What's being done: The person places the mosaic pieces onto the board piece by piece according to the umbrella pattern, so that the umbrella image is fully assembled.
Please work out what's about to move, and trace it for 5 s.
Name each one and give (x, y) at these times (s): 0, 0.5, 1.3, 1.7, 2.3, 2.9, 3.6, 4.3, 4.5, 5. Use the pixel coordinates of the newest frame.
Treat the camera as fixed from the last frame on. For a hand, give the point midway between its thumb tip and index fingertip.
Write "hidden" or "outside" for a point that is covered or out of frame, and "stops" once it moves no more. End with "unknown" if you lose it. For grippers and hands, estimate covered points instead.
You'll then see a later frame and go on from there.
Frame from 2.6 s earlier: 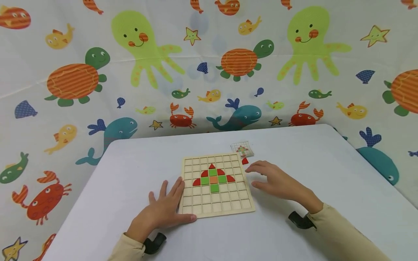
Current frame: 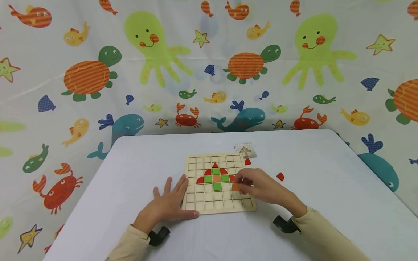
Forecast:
orange square mosaic tile: (236, 187) (220, 195) stops
red quarter-circle mosaic tile: (248, 162) (248, 162) (248, 162) (248, 162) (248, 162) (248, 162) (253, 168) (253, 164) (248, 163) (237, 170)
right hand: (233, 188) (216, 195) (215, 196) (214, 196) (219, 176) (243, 162) (249, 170) (248, 168) (244, 166) (234, 172)

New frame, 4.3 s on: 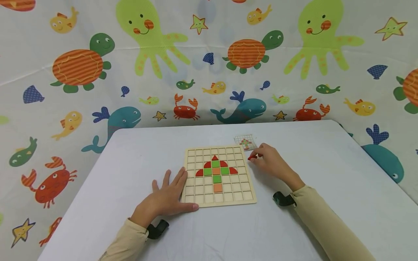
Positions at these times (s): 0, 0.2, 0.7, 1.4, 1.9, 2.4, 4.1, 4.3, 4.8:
red quarter-circle mosaic tile: (252, 157) (247, 155) (235, 162) (226, 175) (223, 183) (219, 190) (219, 197) stops
right hand: (247, 161) (243, 158) (232, 164) (221, 173) (218, 181) (216, 190) (215, 200) (218, 193) (244, 168)

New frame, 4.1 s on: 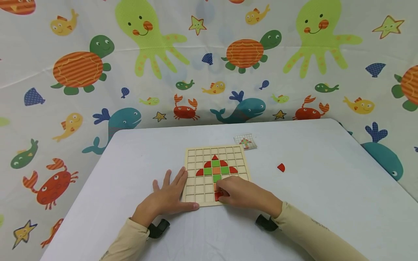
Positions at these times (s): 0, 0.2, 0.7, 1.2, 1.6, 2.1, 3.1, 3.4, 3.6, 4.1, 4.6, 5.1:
red quarter-circle mosaic tile: (281, 167) (281, 167) (281, 167) (281, 167) (282, 169) (281, 169) (263, 153) (253, 157) (246, 160) (235, 172) (225, 183) (218, 189)
right hand: (215, 199) (218, 192) (243, 167) (270, 158) (281, 167) (277, 168) (259, 153) (251, 157) (245, 161) (232, 172) (218, 181) (212, 187)

